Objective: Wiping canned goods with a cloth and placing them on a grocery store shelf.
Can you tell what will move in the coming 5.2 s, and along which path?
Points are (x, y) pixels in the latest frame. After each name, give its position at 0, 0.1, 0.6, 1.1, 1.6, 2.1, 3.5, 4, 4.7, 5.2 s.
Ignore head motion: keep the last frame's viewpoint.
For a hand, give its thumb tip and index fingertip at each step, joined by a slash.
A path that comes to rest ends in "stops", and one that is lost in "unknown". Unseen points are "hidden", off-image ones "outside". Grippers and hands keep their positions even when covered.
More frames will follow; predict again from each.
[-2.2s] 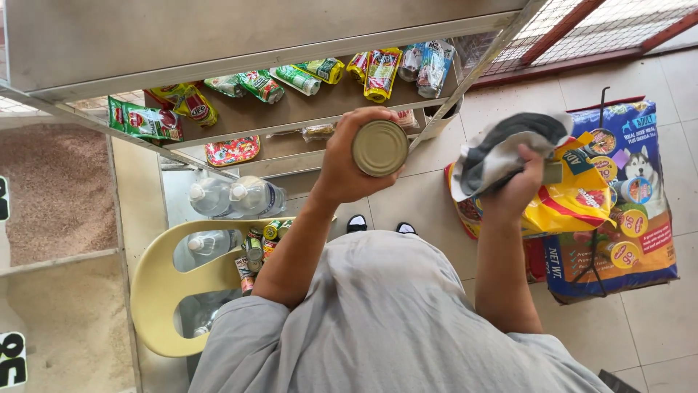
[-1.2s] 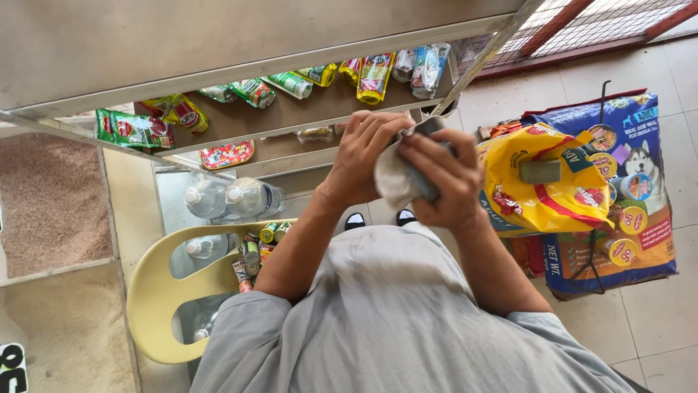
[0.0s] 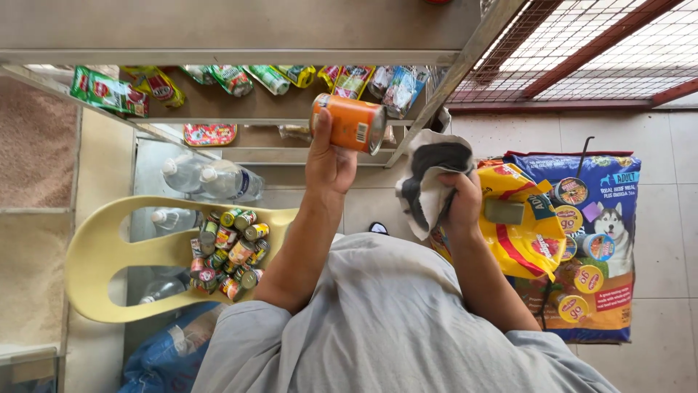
grey and white cloth: (430, 180) (421, 181) (449, 183) (442, 171) (393, 139) (317, 118) (369, 149) (271, 145) (257, 158) (269, 154)
orange Argentina can: (349, 123) (368, 131) (417, 155) (402, 143) (348, 134) (291, 122) (258, 133) (248, 133) (247, 135) (260, 141)
left hand: (321, 112)/(332, 107) (348, 124)/(351, 118) (429, 189)/(411, 134) (408, 166)/(394, 116) (376, 160)/(349, 108) (323, 140)/(304, 94) (282, 152)/(263, 105) (276, 150)/(257, 104) (271, 156)/(258, 108) (286, 167)/(276, 116)
right hand: (444, 176)/(446, 163) (433, 174)/(436, 160) (462, 165)/(467, 156) (456, 160)/(462, 154) (394, 151)/(399, 120) (325, 140)/(293, 114) (387, 130)/(394, 127) (280, 160)/(259, 137) (263, 172)/(247, 161) (272, 165)/(260, 156)

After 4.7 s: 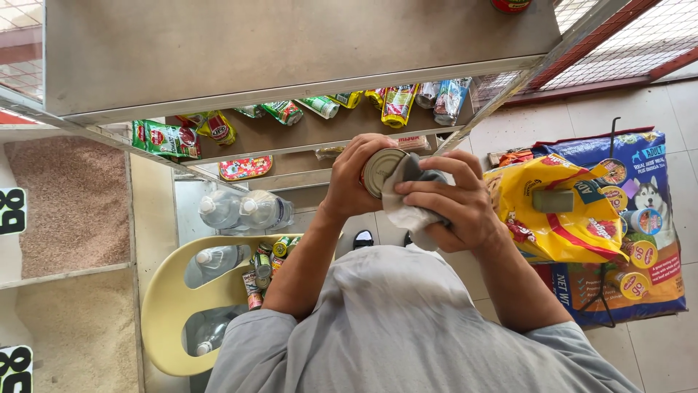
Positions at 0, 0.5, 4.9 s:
grey and white cloth: (413, 196) (426, 191) (476, 235)
orange Argentina can: (383, 174) (396, 177) (513, 22)
left hand: (411, 192)/(394, 145) (422, 201)/(411, 150) (351, 167)/(343, 164)
right hand: (423, 210)/(401, 201) (433, 202)/(414, 194) (478, 227)/(473, 231)

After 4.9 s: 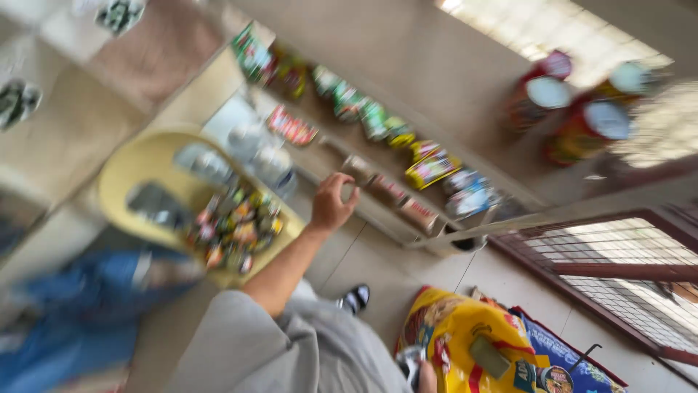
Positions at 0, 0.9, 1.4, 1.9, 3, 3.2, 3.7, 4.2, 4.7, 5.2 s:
grey and white cloth: (409, 366) (374, 356) (381, 368) (387, 379) (459, 375) (470, 374) outside (484, 373) (399, 295) (368, 282)
orange beef loaf can: (244, 233) (244, 233) (224, 241) (222, 237) (406, 323) (433, 342) (435, 377) (430, 361) (368, 299) (342, 289)
left hand: (357, 192)/(354, 185) (232, 257)/(220, 258) (232, 244)/(212, 245) (206, 229)/(225, 236) (407, 307)/(421, 320) (442, 326)/(452, 342) (456, 354)/(462, 373) (447, 336)/(449, 357) (385, 267)/(387, 287) (369, 264)/(372, 282)
right hand: (416, 359)/(410, 359) (371, 333)/(375, 342) unknown

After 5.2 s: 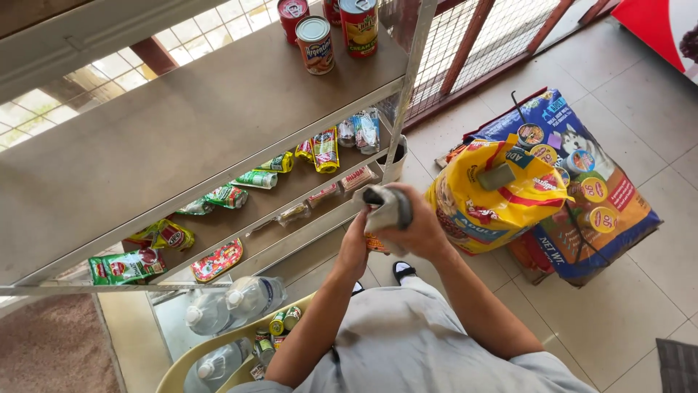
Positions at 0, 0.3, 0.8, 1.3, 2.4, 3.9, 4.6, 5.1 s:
grey and white cloth: (384, 209) (401, 204) (397, 205) (408, 189) (440, 155) (358, 212) (346, 215) (334, 227)
orange beef loaf can: (376, 239) (391, 237) (386, 238) (405, 224) (435, 197) (368, 244) hidden hidden
left hand: (366, 205)/(381, 208) (378, 215)/(388, 220) (366, 211)/(381, 214) (390, 189)/(393, 190) (414, 173)/(420, 175) (337, 210)/(365, 211) (333, 208)/(347, 212) (314, 202)/(339, 202)
right hand: (370, 236)/(382, 187) (388, 217)/(403, 190) (383, 223)/(397, 191) (401, 219)/(409, 166) (435, 181)/(434, 141) (357, 244)/(354, 193) (341, 250)/(342, 187) (356, 263)/(336, 198)

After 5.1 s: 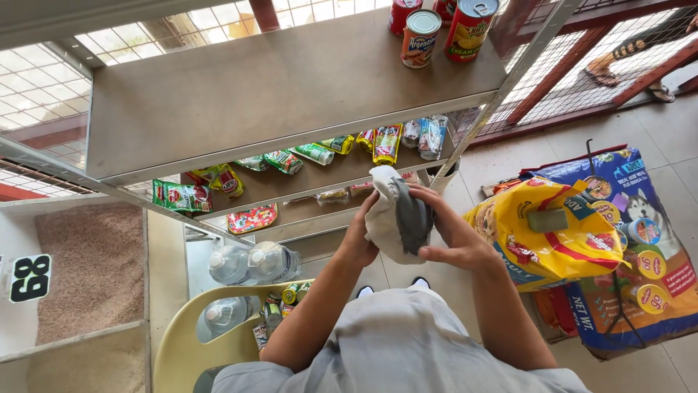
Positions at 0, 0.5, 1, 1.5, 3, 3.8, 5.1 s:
grey and white cloth: (397, 216) (430, 202) (469, 192) (493, 190) (447, 201) (426, 202) (434, 198)
orange beef loaf can: hidden hidden (444, 198) hidden hidden hidden (403, 215)
left hand: (376, 188)/(398, 196) (415, 185)/(422, 188) (447, 175)/(454, 172) (456, 185)/(450, 173) (404, 192)/(427, 190) (393, 191)/(427, 197) (400, 190)/(406, 191)
right hand: (409, 256)/(407, 189) (417, 244)/(436, 174) (455, 221)/(475, 169) (495, 220)/(495, 160) (447, 230)/(450, 177) (418, 234)/(430, 180) (416, 222)/(445, 170)

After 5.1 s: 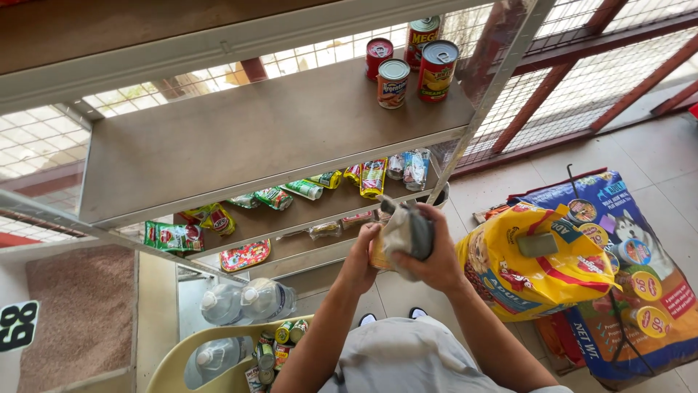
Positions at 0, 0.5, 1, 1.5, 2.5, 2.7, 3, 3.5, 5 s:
grey and white cloth: (406, 234) (397, 238) (435, 222) (472, 220) (469, 242) (453, 244) (448, 246) (416, 263) (508, 213)
orange beef loaf can: (380, 250) (403, 251) (428, 252) (450, 230) (419, 230) (425, 248) (414, 252) (392, 262) (431, 224)
left hand: (375, 226)/(382, 227) (379, 220)/(394, 223) (411, 211)/(422, 214) (476, 236)/(448, 196) (447, 244)/(415, 213) (450, 246)/(419, 214) (434, 255)/(415, 219) (416, 261)/(395, 228) (435, 221)/(414, 205)
right hand: (390, 258)/(415, 206) (394, 275)/(400, 211) (433, 241)/(440, 199) (484, 241)/(475, 209) (482, 263)/(458, 232) (466, 267)/(446, 236) (450, 266)/(435, 233) (420, 281)/(404, 244) (513, 215)/(514, 222)

